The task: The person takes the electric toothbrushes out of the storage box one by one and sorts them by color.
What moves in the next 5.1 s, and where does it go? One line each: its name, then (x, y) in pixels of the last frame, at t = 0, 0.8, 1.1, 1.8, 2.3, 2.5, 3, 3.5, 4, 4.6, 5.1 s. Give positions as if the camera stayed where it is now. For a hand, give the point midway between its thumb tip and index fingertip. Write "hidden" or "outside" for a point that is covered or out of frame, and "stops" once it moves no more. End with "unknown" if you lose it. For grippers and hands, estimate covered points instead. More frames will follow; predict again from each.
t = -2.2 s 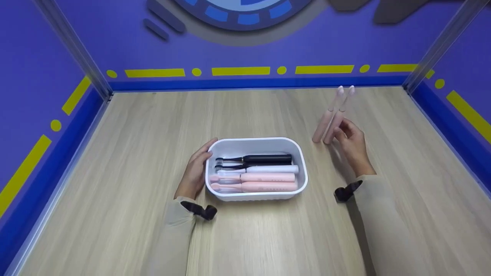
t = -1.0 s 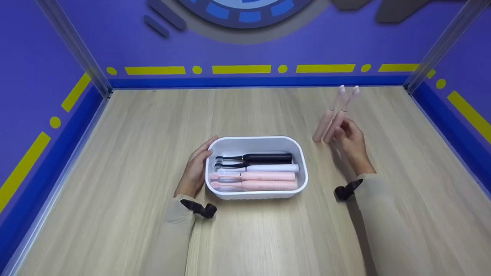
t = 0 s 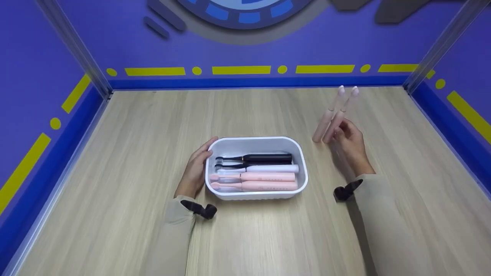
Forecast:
right hand: (337, 126) (339, 124) (342, 125) (348, 125) (339, 129) (330, 133) (308, 140) (292, 149) (277, 164) (271, 171) (266, 174)

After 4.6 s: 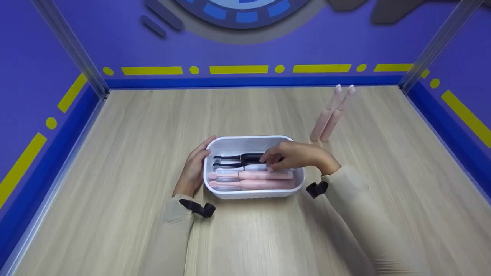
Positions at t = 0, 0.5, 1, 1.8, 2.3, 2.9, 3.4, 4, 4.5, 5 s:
right hand: (269, 169) (264, 172) (262, 177) (264, 178) (263, 179) (264, 179) stops

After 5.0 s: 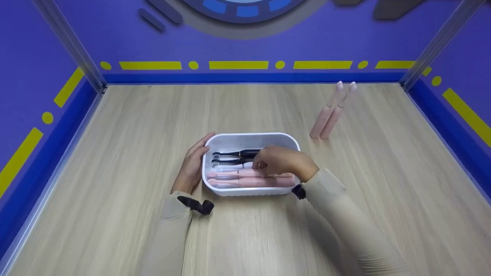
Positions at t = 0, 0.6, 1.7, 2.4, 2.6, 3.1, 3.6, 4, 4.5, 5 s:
pink electric toothbrush: (251, 172) (251, 172) (255, 173) (255, 172) (256, 172) (257, 172) (257, 170) (259, 165) (262, 154) (270, 145)
right hand: (266, 176) (269, 173) (274, 175) (271, 176) (273, 175) (272, 175) (270, 173) (272, 169) (275, 161) (280, 153)

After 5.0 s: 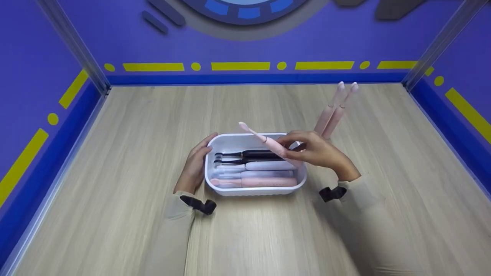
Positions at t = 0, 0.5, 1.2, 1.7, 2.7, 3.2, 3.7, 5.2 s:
pink electric toothbrush: (272, 145) (283, 134) (305, 122) (322, 116) (348, 112) (358, 110) (358, 111) (351, 112)
right hand: (282, 153) (291, 144) (310, 134) (325, 127) (347, 122) (355, 121) (355, 121) (349, 122)

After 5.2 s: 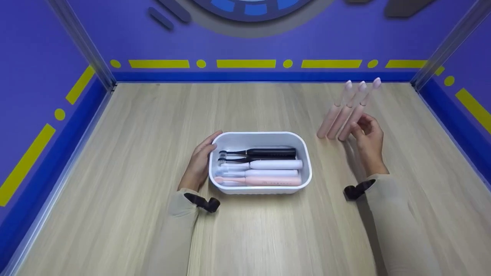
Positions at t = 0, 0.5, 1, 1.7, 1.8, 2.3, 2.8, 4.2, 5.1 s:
right hand: (356, 122) (355, 123) (355, 123) (356, 123) (356, 123) (365, 121) (367, 122) (339, 125) (303, 147)

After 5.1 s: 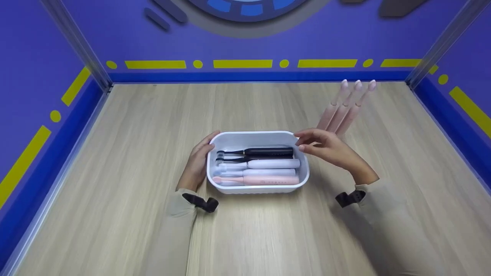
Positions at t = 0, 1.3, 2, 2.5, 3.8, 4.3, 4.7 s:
right hand: (300, 145) (276, 174) (268, 181) stops

